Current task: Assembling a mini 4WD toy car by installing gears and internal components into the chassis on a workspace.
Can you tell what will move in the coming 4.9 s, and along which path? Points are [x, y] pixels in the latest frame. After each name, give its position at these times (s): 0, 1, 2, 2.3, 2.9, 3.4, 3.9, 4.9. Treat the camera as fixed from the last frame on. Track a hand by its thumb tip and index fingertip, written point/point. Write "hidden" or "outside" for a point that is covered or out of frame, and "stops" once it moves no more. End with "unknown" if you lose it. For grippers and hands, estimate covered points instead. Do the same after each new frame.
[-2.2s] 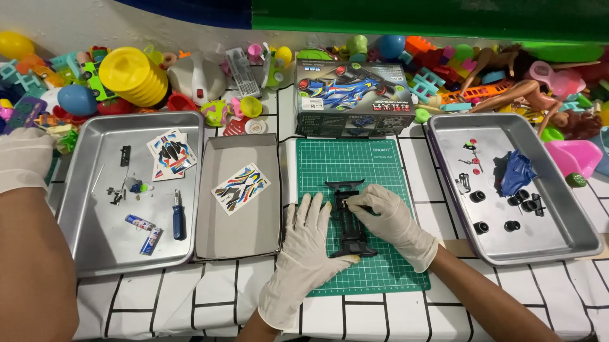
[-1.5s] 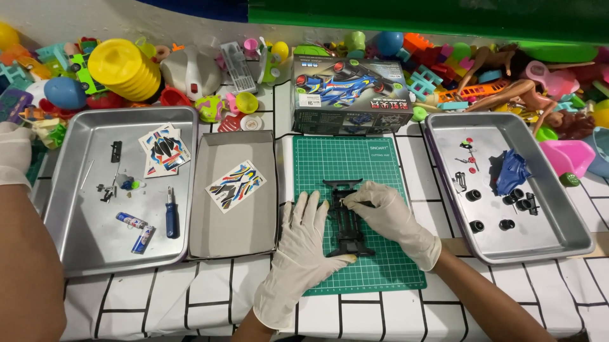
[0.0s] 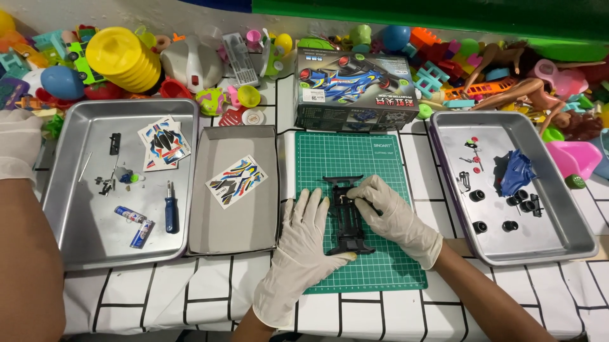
right hand: [360, 198]/[348, 193] [364, 193]/[360, 185] [360, 194]/[352, 186] [361, 197]/[351, 183] [356, 197]/[350, 197] [363, 198]/[352, 199] [367, 195]/[363, 183] [368, 200]/[363, 183]

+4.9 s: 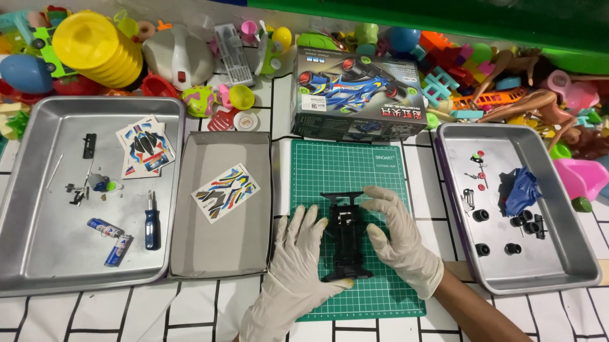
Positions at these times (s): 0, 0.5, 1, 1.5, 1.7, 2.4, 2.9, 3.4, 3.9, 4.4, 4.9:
small silver motor with blue cap: hidden hidden hidden hidden hidden hidden hidden [490, 193] [383, 223] [378, 225] [389, 308]
left hand: [354, 286]/[325, 221] [352, 287]/[322, 211] [353, 306]/[329, 216] [356, 308]/[318, 210] [359, 305]/[319, 208] [353, 292]/[321, 214] [356, 299]/[323, 220] [357, 296]/[324, 219] [358, 299]/[327, 220] [363, 329]/[346, 241] [374, 328]/[375, 329]
right hand: [372, 226]/[366, 205] [368, 228]/[364, 190] [384, 229]/[412, 170] [499, 165]/[486, 168] [498, 164]/[504, 171] [473, 177]/[463, 181] [460, 197]/[450, 198] [491, 203]/[478, 190] [377, 230]/[370, 217] [373, 230]/[367, 216] [372, 321]/[377, 285]

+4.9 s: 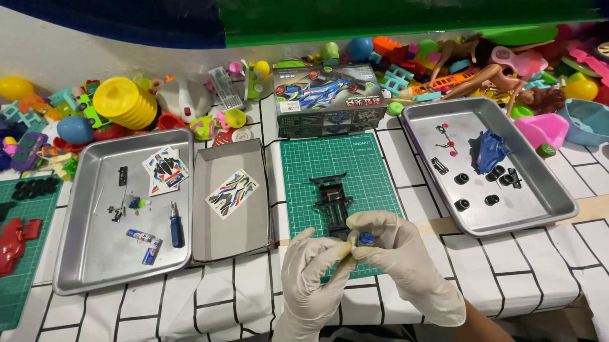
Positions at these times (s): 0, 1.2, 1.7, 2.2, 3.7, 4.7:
small silver motor with blue cap: [365, 239] [365, 228] [368, 243] [362, 256] [357, 271] [361, 287]
tiny white pinion gear: hidden [340, 260] [341, 269] [352, 276] [353, 287] [355, 305]
left hand: [353, 253]/[349, 246] [349, 264]/[336, 246] [350, 274]/[337, 258] [359, 278]/[348, 271] [361, 284]/[345, 266] [363, 302]/[347, 294]
right hand: [353, 252]/[354, 225] [359, 230]/[367, 211] [367, 250]/[379, 220] [360, 263]/[369, 242] [366, 264]/[360, 259] [354, 289]/[354, 275]

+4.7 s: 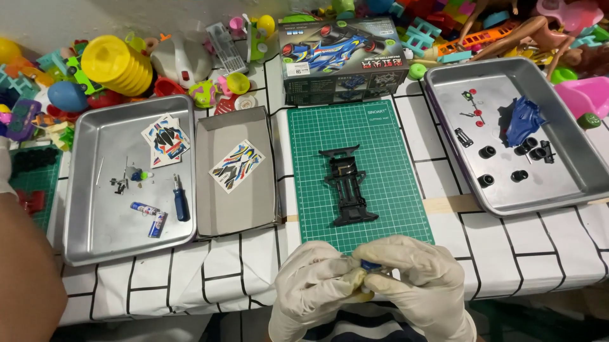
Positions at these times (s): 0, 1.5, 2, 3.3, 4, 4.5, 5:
small silver motor with blue cap: [372, 269] [369, 255] [351, 233] [341, 165] [343, 164] [344, 167] [348, 167]
left hand: [373, 284]/[357, 277] [342, 263]/[350, 262] [337, 236]/[342, 224] [357, 222]/[327, 176] [356, 224]/[330, 178] [361, 227]/[328, 172] [357, 224]/[332, 170]
right hand: [363, 271]/[364, 255] [372, 272]/[369, 246] [356, 247]/[357, 236] [345, 172]/[345, 169] [349, 173]/[340, 166] [356, 168]/[347, 169] [394, 147]/[382, 132]

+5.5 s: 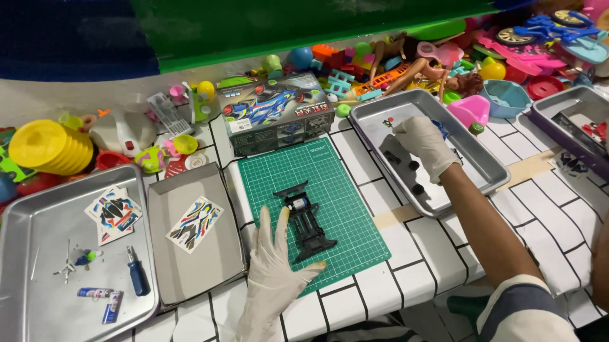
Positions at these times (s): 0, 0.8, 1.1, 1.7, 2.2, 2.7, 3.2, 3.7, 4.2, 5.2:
blue and white AA battery: [111, 307] [111, 307] [111, 307] [111, 307] [111, 307] [111, 307] [111, 307] [111, 307] [111, 307] [126, 302]
left hand: [327, 261]/[282, 209] [316, 248]/[291, 213] [321, 239]/[312, 234] [316, 239]/[316, 237] [322, 241]/[316, 232] [323, 243]/[315, 230] [323, 243]/[313, 228] [322, 242]/[311, 227] [310, 236]/[297, 219] [133, 300]/[121, 300]
right hand: [402, 136]/[394, 135] [332, 231]/[327, 230] [322, 227]/[319, 227] [325, 242]/[320, 224] [328, 250]/[323, 229] [328, 251]/[319, 227] [328, 239]/[319, 224] [327, 231]/[316, 227] [334, 232]/[318, 209] [333, 229]/[319, 209]

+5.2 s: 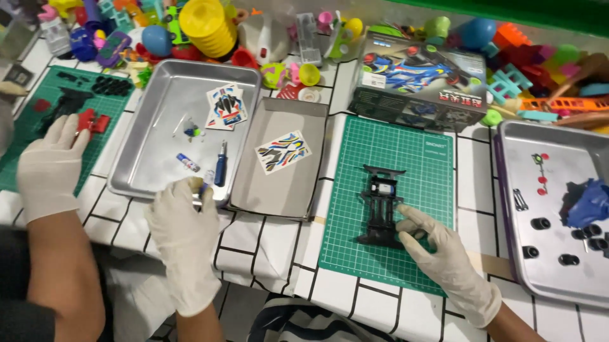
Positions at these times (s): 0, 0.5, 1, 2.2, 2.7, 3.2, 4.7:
blue and white AA battery: [203, 189] [399, 260] [401, 200] [387, 208] stops
left hand: [208, 191]/[200, 185] [399, 264]/[393, 256] [383, 254]/[363, 212] [378, 246]/[367, 219] [379, 250]/[370, 221] [376, 246]/[369, 215] [232, 168]/[214, 160]
right hand: [404, 236]/[400, 208] [403, 257]/[405, 245] [402, 200]/[406, 185] [385, 209]/[391, 195] [385, 210]/[388, 196] [410, 198]/[408, 199] [421, 196]/[414, 192]

